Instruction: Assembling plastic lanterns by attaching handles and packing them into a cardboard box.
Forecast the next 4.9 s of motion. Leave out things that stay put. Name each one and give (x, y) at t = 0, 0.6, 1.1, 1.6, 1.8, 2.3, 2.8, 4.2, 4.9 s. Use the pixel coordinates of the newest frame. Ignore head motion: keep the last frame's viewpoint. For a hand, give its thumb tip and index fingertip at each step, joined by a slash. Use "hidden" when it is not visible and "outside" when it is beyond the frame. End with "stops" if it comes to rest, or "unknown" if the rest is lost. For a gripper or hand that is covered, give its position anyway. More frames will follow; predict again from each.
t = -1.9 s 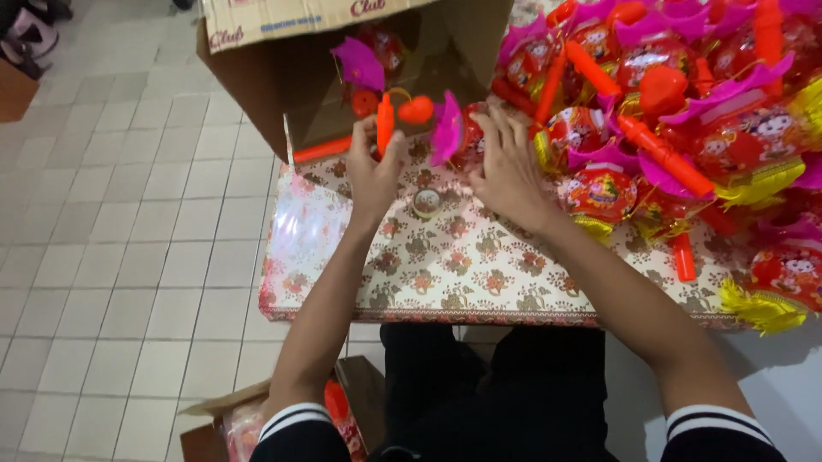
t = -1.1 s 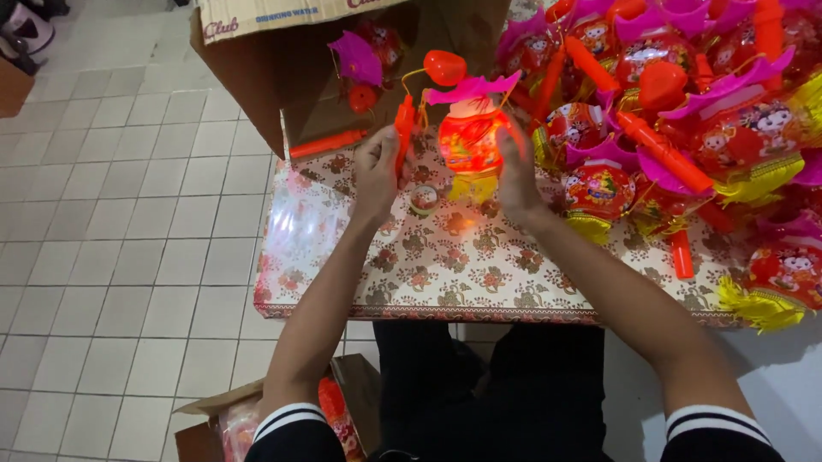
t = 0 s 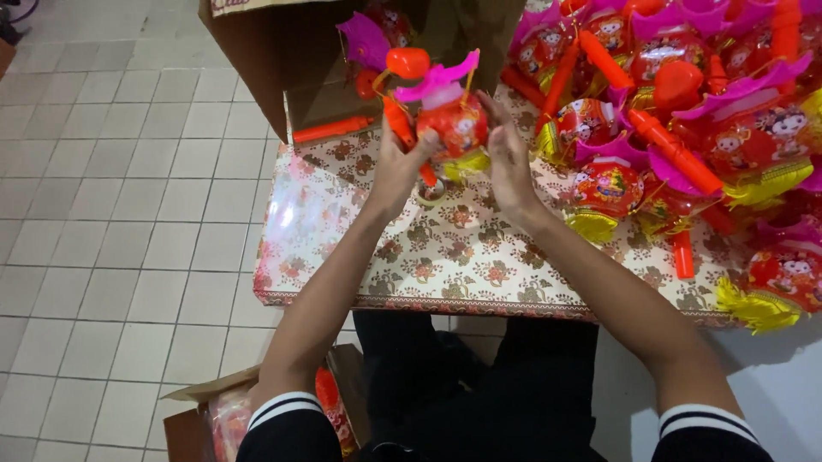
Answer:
red lantern with pink top: (452, 126) (403, 93) (426, 100) (434, 102) (413, 91) (474, 120) (473, 122) (517, 119) (517, 119)
orange lantern handle: (408, 139) (372, 132) (387, 137) (392, 136) (376, 129) (417, 137) (407, 130) (451, 150) (454, 147)
left hand: (443, 137)/(425, 119) (375, 101)/(376, 96) (415, 115)/(394, 99) (420, 118)/(403, 110) (397, 105)/(389, 98) (422, 127)/(427, 126) (426, 142)/(421, 135) (455, 164)/(453, 149) (460, 161)/(459, 138)
right hand: (486, 133)/(479, 98) (451, 163)/(451, 155) (454, 157)/(458, 145) (451, 156)/(456, 148) (453, 154)/(455, 149) (499, 120)/(494, 101) (456, 147)/(484, 99) (459, 136)/(463, 141) (456, 138)/(460, 139)

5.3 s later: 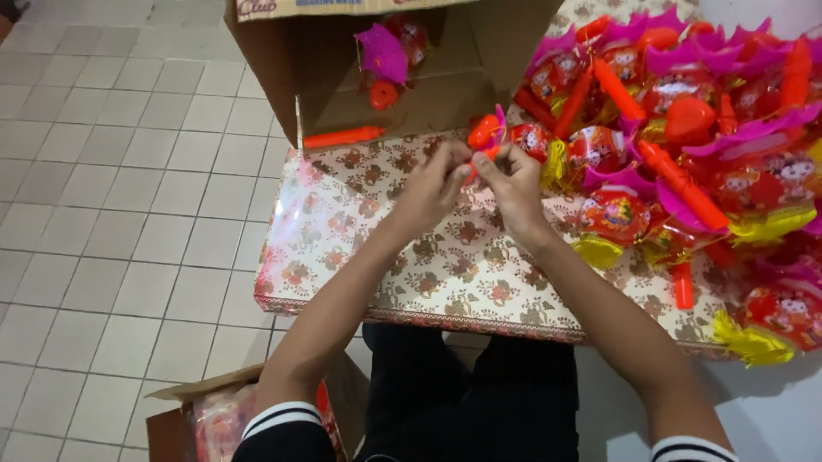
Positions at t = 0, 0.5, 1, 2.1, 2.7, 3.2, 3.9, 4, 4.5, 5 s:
orange lantern handle: (473, 167) (471, 159) (468, 167) (470, 168) (471, 167) (471, 161) (442, 161) (446, 167) (398, 130) (427, 152)
blue and white battery: hidden hidden hidden hidden hidden hidden (465, 160) (464, 164) (456, 183) (448, 201)
left hand: (478, 171)/(477, 154) (467, 177)/(469, 163) (470, 187)/(465, 164) (470, 183)/(466, 163) (477, 190)/(466, 170) (458, 162)/(461, 180) (456, 170)/(458, 155) (459, 175)/(464, 161) (415, 131)/(415, 127) (448, 171)/(448, 161)
right hand: (476, 149)/(482, 160) (471, 157)/(472, 156) (473, 157)/(478, 150) (477, 157)/(487, 153) (478, 162)/(480, 146) (479, 153)/(472, 138) (464, 172)/(471, 146) (465, 173)/(468, 157) (464, 184)/(467, 181) (454, 189)/(457, 171)

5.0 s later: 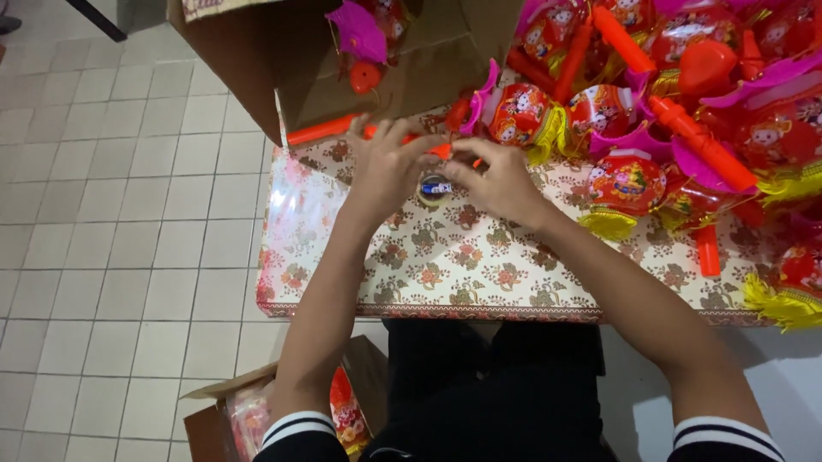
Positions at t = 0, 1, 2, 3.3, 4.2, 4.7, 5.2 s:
orange lantern handle: (411, 140) (362, 122) (432, 143) (458, 144) (453, 149) (446, 142) (444, 155)
left hand: (436, 157)/(435, 146) (383, 115)/(375, 130) (447, 152)/(442, 136) (458, 152)/(466, 155) (471, 156)/(461, 134) (460, 148)/(449, 133) (454, 167)/(449, 145)
right hand: (444, 177)/(446, 156) (451, 187)/(440, 169) (476, 147)/(468, 140) (465, 137)/(464, 114) (473, 137)/(481, 127) (478, 131)/(476, 138) (459, 158)/(457, 142)

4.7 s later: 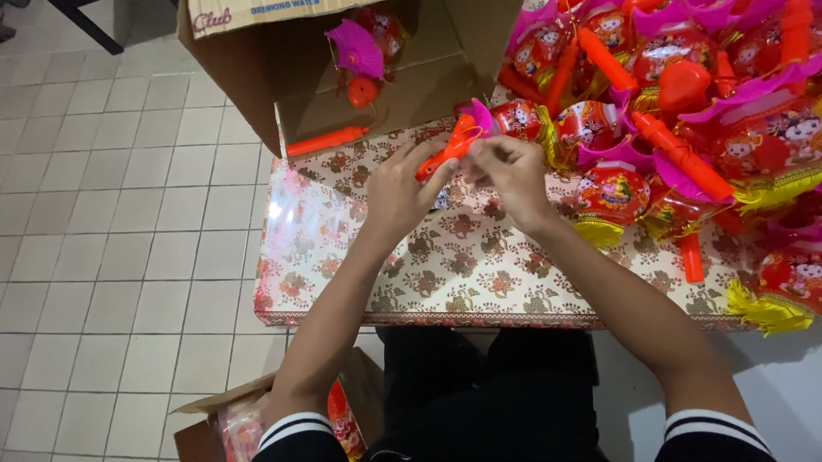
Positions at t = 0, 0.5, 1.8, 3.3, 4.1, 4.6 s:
orange lantern handle: (443, 157) (440, 169) (444, 176) (450, 166) (453, 162) (447, 165)
left hand: (457, 163)/(446, 148) (450, 180)/(445, 160) (448, 189)/(447, 169) (435, 172)/(441, 163) (439, 175)/(431, 173) (437, 175)/(436, 161)
right hand: (473, 147)/(471, 154) (455, 172)/(453, 157) (456, 180)/(457, 166) (466, 167)/(466, 151) (467, 167)/(466, 149) (467, 164)/(467, 143)

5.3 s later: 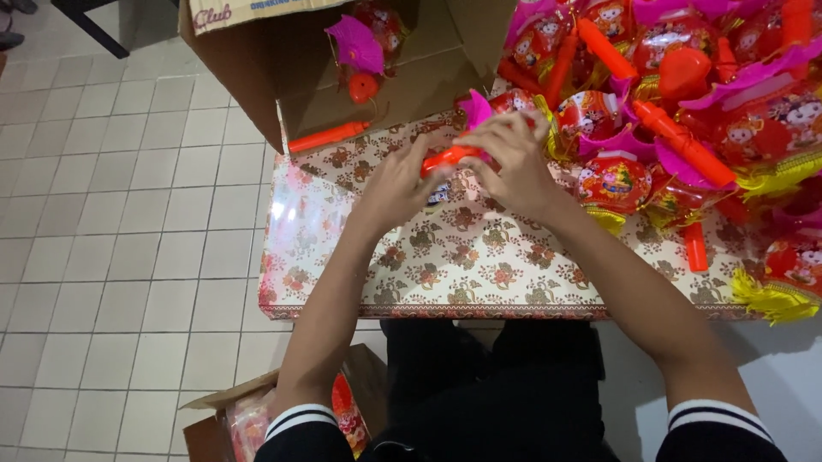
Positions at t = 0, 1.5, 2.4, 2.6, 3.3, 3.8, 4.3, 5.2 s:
red lantern with pink top: (511, 110) (497, 121) (432, 121) (423, 114) (429, 119) (410, 111) (415, 116) (399, 106)
orange lantern handle: (446, 159) (395, 122) (381, 134) (377, 133) (380, 136) (361, 131) (366, 135) (355, 133)
left hand: (453, 174)/(448, 150) (398, 130)/(400, 125) (427, 147)/(392, 104) (404, 138)/(384, 106) (421, 154)/(387, 111) (380, 139)/(367, 104) (382, 141)/(374, 99) (384, 127)/(364, 104)
right hand: (458, 158)/(460, 142) (477, 164)/(482, 104) (450, 166)/(482, 124) (459, 160)/(472, 145) (454, 166)/(459, 152) (456, 164)/(453, 173) (459, 165)/(452, 152) (452, 175)/(449, 166)

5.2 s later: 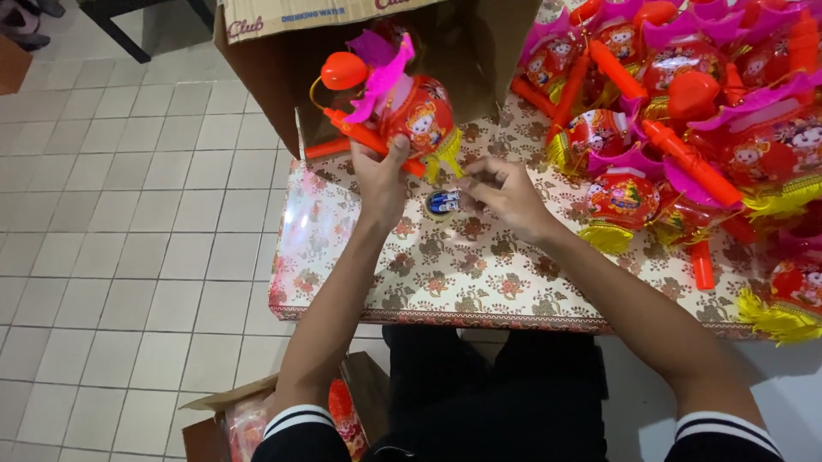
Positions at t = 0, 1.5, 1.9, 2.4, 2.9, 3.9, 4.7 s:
red lantern with pink top: (416, 115) (445, 131) (445, 129) (426, 128) (480, 126) outside outside
orange lantern handle: (372, 140) (399, 146) (401, 143) (385, 141) (411, 134) outside outside
left hand: (401, 135)/(381, 113) (435, 150)/(406, 118) (433, 145)/(415, 113) (389, 135)/(391, 107) (413, 124)/(396, 108) outside/(815, 21) (471, 116)/(463, 115)
right hand: (464, 184)/(461, 175) (455, 189)/(453, 197) (450, 198)/(451, 185) (471, 177)/(464, 170) (484, 164)/(512, 108) outside (598, 118)/(605, 120)

